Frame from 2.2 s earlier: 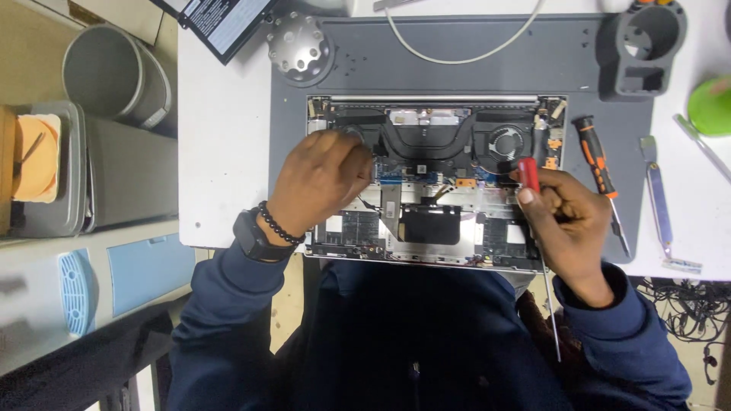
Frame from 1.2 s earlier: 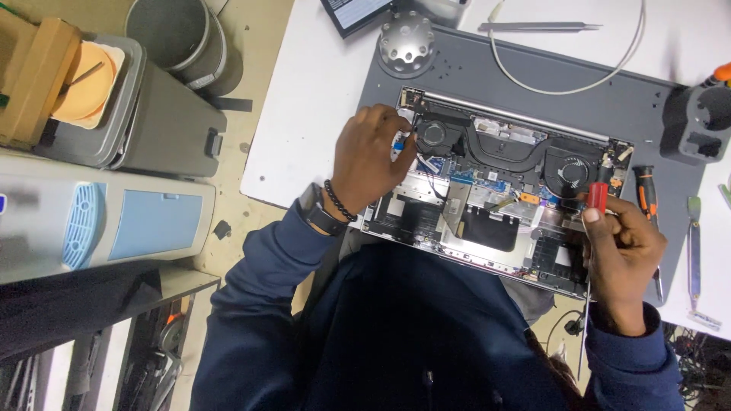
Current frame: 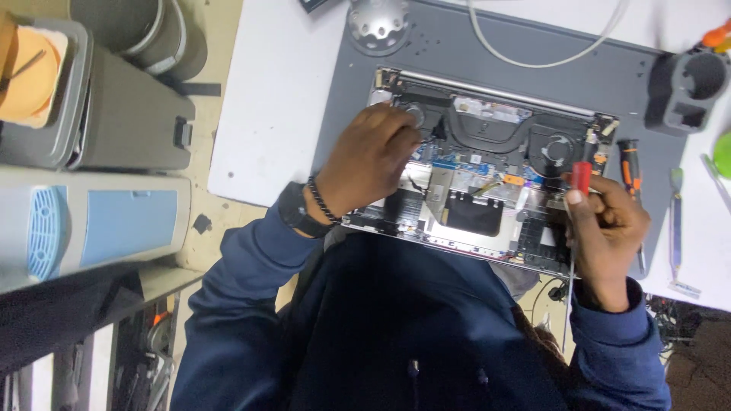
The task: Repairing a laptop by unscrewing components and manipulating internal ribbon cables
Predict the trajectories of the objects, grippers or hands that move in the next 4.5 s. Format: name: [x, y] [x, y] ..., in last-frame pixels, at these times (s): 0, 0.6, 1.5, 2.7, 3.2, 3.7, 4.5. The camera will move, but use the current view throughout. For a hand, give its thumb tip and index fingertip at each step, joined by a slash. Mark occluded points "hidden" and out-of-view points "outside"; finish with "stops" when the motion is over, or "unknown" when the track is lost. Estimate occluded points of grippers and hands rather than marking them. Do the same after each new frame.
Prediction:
long red-handled screwdriver: [573, 258] [576, 264] [569, 265] [582, 248] [584, 241] [587, 236] [580, 243]
left hand: [405, 145]/[413, 142] [463, 163]/[471, 137] [480, 222]/[509, 186] [466, 251]/[481, 231] [474, 195]/[499, 178] [481, 154]/[478, 98] [485, 141]/[469, 108]
right hand: [572, 191]/[570, 179] [568, 191]/[566, 177] [557, 193]/[558, 179] [568, 220]/[586, 195] [577, 225]/[580, 218] [580, 221]/[583, 219] [569, 230]/[579, 219]

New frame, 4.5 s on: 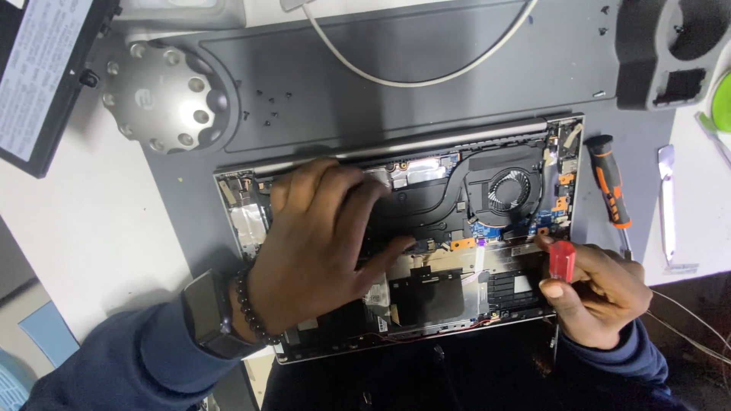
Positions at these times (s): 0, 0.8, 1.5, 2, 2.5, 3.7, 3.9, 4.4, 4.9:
long red-handled screwdriver: [560, 291] [602, 303] [577, 330] [569, 324] [562, 320] outside outside [107, 270] [33, 333]
left hand: [412, 242]/[376, 192] [410, 240]/[394, 203] [412, 252]/[403, 223] [484, 295]/[481, 266] [484, 301]/[495, 280] outside outside [127, 364]/[82, 355] outside/[149, 405]
right hand: [544, 280]/[553, 248] [630, 275]/[580, 237] [610, 275]/[568, 239] [599, 274]/[561, 244] [590, 272]/[561, 246] outside outside outside/[626, 375] [567, 334]/[588, 294]

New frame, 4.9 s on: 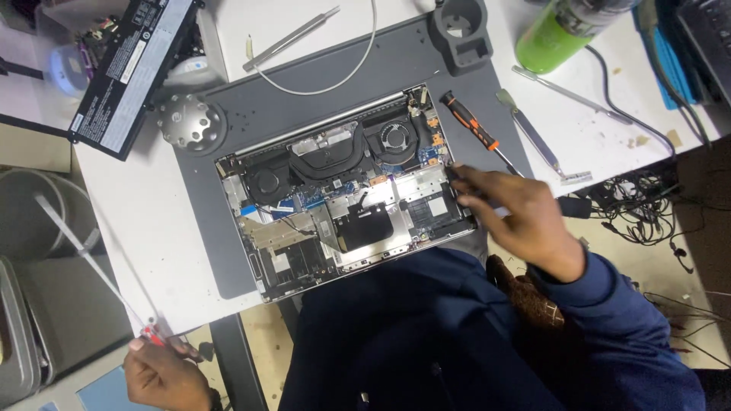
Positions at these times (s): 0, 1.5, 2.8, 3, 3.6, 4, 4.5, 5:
long red-handled screwdriver: [108, 281] [162, 237] stops
left hand: [134, 349]/[177, 352] [376, 179]/[373, 182] [373, 150]/[377, 153] [373, 152]/[376, 155] [377, 152]/[375, 158] [383, 177]/[373, 175] [377, 174]/[368, 186] [388, 184]/[379, 179]
right hand: [461, 206]/[458, 169] [405, 194]/[404, 182] [402, 190]/[394, 180] [405, 191]/[397, 182] [388, 190]/[393, 174] [388, 189]/[397, 182] [392, 187]/[396, 179] [391, 194]/[396, 180]

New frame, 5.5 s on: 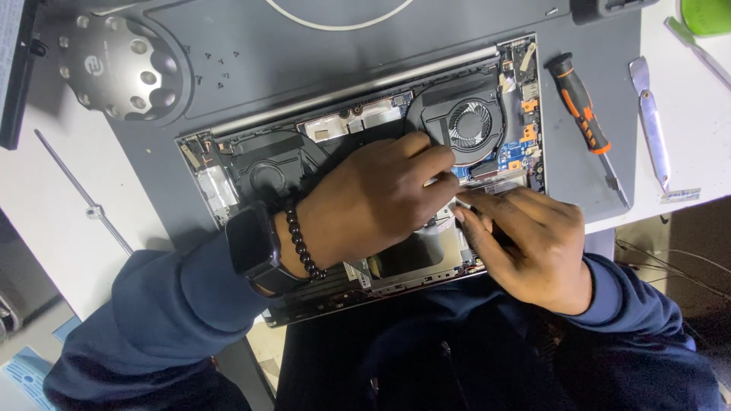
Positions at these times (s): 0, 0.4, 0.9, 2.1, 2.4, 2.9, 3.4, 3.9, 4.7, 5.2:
left hand: [430, 180]/[431, 193] [436, 187]/[436, 197] [425, 184]/[457, 174] [446, 158]/[440, 173] [445, 156]/[441, 172] [451, 161]/[438, 174] [449, 161]/[435, 178] [449, 163]/[431, 180] [453, 166]/[434, 178] [456, 166]/[433, 181]
right hand: [459, 214]/[463, 196] [467, 225]/[467, 202] [460, 217]/[472, 209] [457, 200]/[461, 187] [457, 197]/[459, 187] [453, 195]/[463, 184] [457, 193]/[465, 186] [462, 194]/[470, 185] [440, 211]/[466, 190] [449, 200]/[466, 197]

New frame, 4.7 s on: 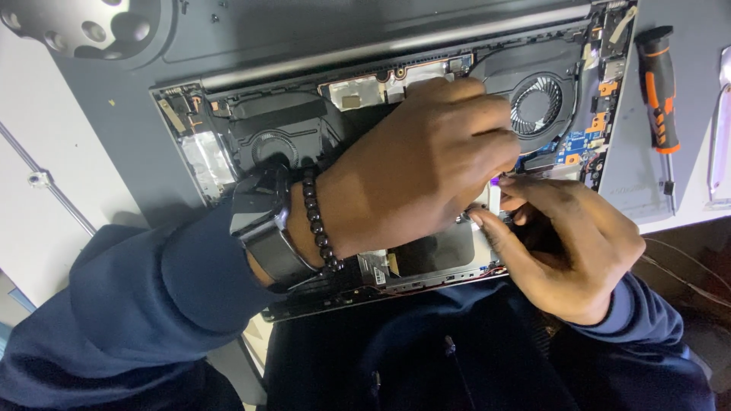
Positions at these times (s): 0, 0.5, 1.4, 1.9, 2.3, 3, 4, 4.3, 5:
left hand: [506, 160]/[484, 173] [511, 160]/[481, 176] [495, 160]/[471, 175] [478, 156]/[463, 182] [489, 168]/[465, 179] [493, 160]/[469, 174] [498, 161]/[478, 173] [488, 172]/[484, 171] [496, 172]/[458, 189]
right hand: [474, 208]/[510, 187] [487, 197]/[509, 196] [494, 198]/[509, 189] [489, 204]/[509, 187] [490, 202]/[506, 188] [516, 209]/[515, 193] [499, 187]/[507, 176] [493, 201]/[508, 187] [486, 203]/[502, 198]

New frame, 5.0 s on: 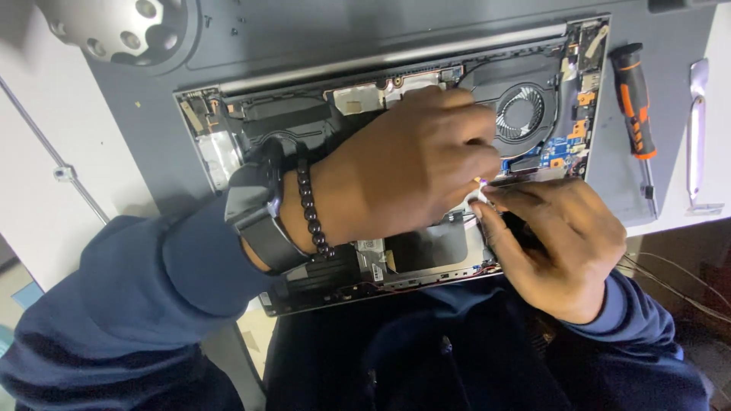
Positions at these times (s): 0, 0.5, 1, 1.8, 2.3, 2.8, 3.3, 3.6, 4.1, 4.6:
white ribbon cable with purple tab: [479, 194] [478, 221] [472, 223] [490, 217] [490, 222] [497, 220] [504, 227] [500, 228] stops
left hand: [486, 169]/[451, 186] [471, 162]/[439, 198] [481, 172]/[463, 185] [492, 188]/[465, 198] [505, 191]/[500, 192] [505, 211]/[484, 203] [499, 222]/[489, 221] [503, 220]/[497, 208] [501, 212]/[501, 206] [502, 210]/[552, 143]
right hand: [477, 200]/[492, 195] [474, 224]/[486, 215] [473, 234]/[481, 226] [487, 222]/[501, 204] [483, 233]/[512, 206] [490, 222]/[524, 221] [522, 234]/[516, 226] [510, 229]/[518, 225] [506, 223]/[511, 220] [506, 223]/[506, 218]

